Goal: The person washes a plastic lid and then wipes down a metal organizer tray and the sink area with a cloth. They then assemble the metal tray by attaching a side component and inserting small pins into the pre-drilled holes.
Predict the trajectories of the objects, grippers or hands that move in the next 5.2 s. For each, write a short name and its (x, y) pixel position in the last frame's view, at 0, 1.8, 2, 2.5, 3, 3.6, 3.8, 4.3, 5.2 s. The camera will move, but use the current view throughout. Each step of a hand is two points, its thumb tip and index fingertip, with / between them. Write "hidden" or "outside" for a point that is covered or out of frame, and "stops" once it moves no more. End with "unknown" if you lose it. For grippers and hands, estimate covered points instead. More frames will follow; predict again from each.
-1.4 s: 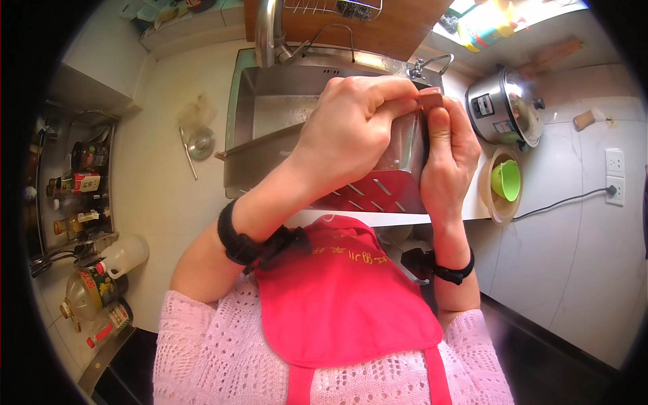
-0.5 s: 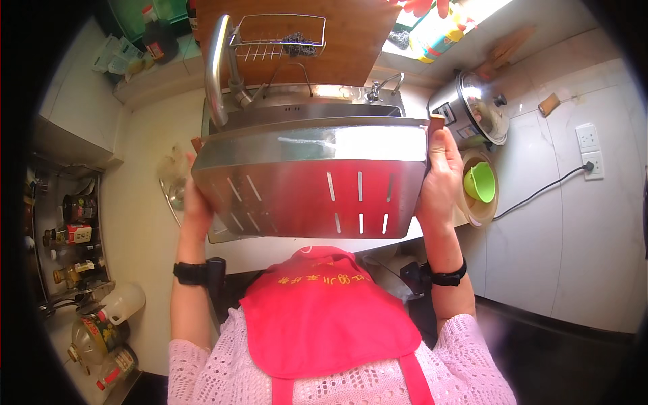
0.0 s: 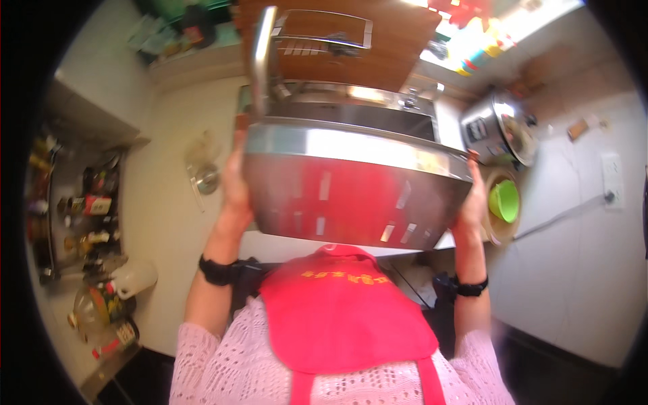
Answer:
slotted metal tray with pink handles: (356, 184) (378, 164) (371, 156) (365, 179) (362, 204) (367, 203) (367, 202) (372, 207) (380, 212)
left hand: (236, 135)/(267, 137) (245, 163)/(259, 156) (245, 157)/(260, 148) (297, 145)/(312, 144) (286, 173)/(285, 182) (286, 177)/(292, 178) (293, 188)/(295, 195) (298, 192)/(295, 182) (297, 200)/(296, 188)
right hand: (475, 161)/(457, 156) (468, 182)/(459, 168) (473, 175)/(462, 161) (435, 209)/(428, 208) (428, 243)/(423, 245) (343, 202)/(331, 185) (341, 194)/(333, 185) (333, 200)/(332, 192) (338, 204)/(336, 198)

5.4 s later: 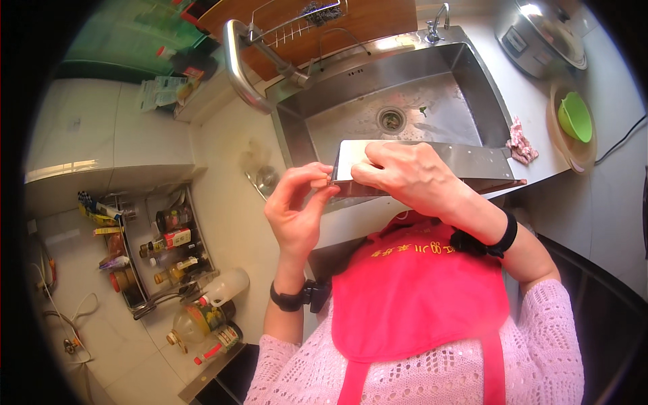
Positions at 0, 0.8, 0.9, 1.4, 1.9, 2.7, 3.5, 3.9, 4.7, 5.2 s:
slotted metal tray with pink handles: (423, 167) (415, 170) (412, 172) (401, 183) (401, 182) (395, 173) (393, 187) (405, 188) stops
left hand: (333, 185)/(324, 173) (317, 202)/(314, 200) (317, 208)/(310, 207) (311, 236)/(304, 227) (311, 233)/(305, 225) (304, 195)/(307, 189) (309, 166)/(314, 165) (322, 170)/(326, 166) (327, 170)/(329, 172) (324, 169)/(326, 174)
right hand: (377, 174)/(369, 169) (369, 193)/(369, 193) (368, 197)/(371, 198) (372, 213)/(380, 212) (371, 210)/(375, 210) (339, 181)/(346, 174) (337, 158)/(347, 153) (355, 156)/(353, 155) (463, 133)/(459, 134) (470, 126)/(456, 135)

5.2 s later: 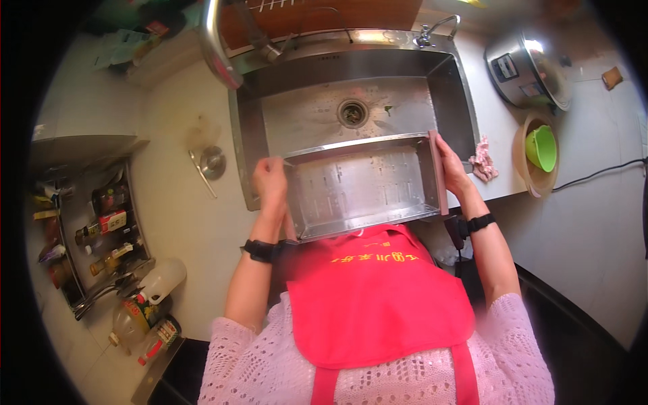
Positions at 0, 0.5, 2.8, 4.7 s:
slotted metal tray with pink handles: (362, 186) (362, 185) (335, 142) (317, 170)
left hand: (276, 155)/(277, 161) (277, 148)/(283, 156) (76, 346)/(106, 356) outside
right hand: (437, 134)/(421, 139) (439, 134)/(422, 139) (574, 230)/(571, 141) (508, 192)/(486, 135)

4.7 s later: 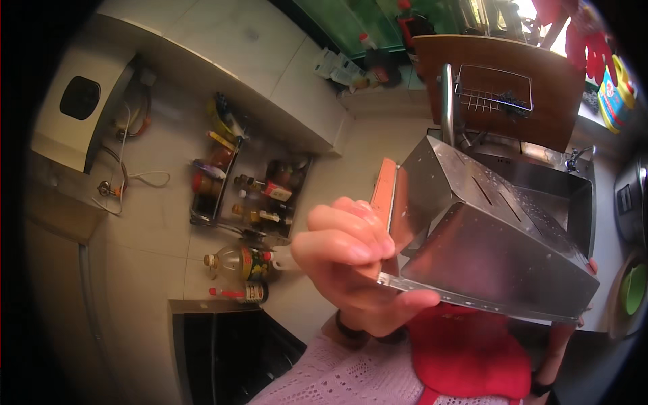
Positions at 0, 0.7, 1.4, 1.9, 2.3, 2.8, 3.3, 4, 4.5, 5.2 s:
slotted metal tray with pink handles: (486, 233) (487, 219) (521, 253) (488, 221) (466, 228) (481, 223) (490, 214) (499, 190) (517, 214) (516, 228)
left hand: (445, 313)/(356, 263) (335, 162)/(313, 137) (277, 203)/(281, 172) (347, 256)/(303, 183) (381, 333)/(313, 234) (418, 250)/(339, 182) (390, 174)/(373, 152) (398, 202)/(382, 202) (384, 222)/(377, 212) (399, 193)/(433, 165)
right hand: (585, 306)/(589, 258) (542, 268)/(558, 235) (588, 332)/(593, 258) (595, 294)/(609, 245) (620, 259)/(613, 228) (599, 297)/(614, 237) (599, 258)/(608, 219) (517, 239)/(520, 207) (527, 259)/(522, 229) (543, 200)/(536, 177)

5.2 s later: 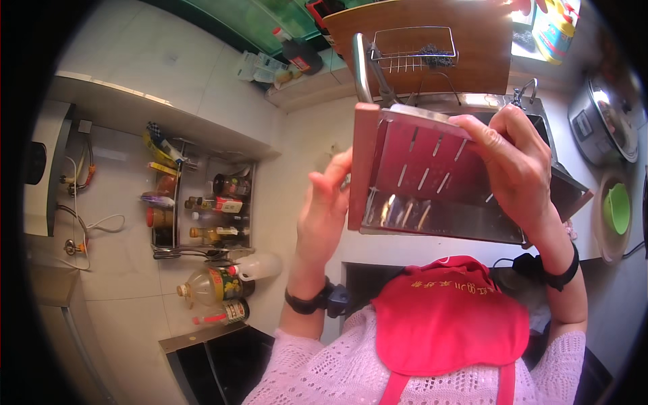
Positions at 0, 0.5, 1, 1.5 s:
slotted metal tray with pink handles: (456, 177) (458, 130) (471, 160) (479, 172)
left hand: (313, 174)/(352, 138) (441, 194)/(413, 139) (440, 187)/(423, 135) (449, 202)/(439, 149)
right hand: (482, 140)/(464, 117) (514, 98)/(518, 73) (532, 115)/(542, 93) (514, 98)/(498, 66)

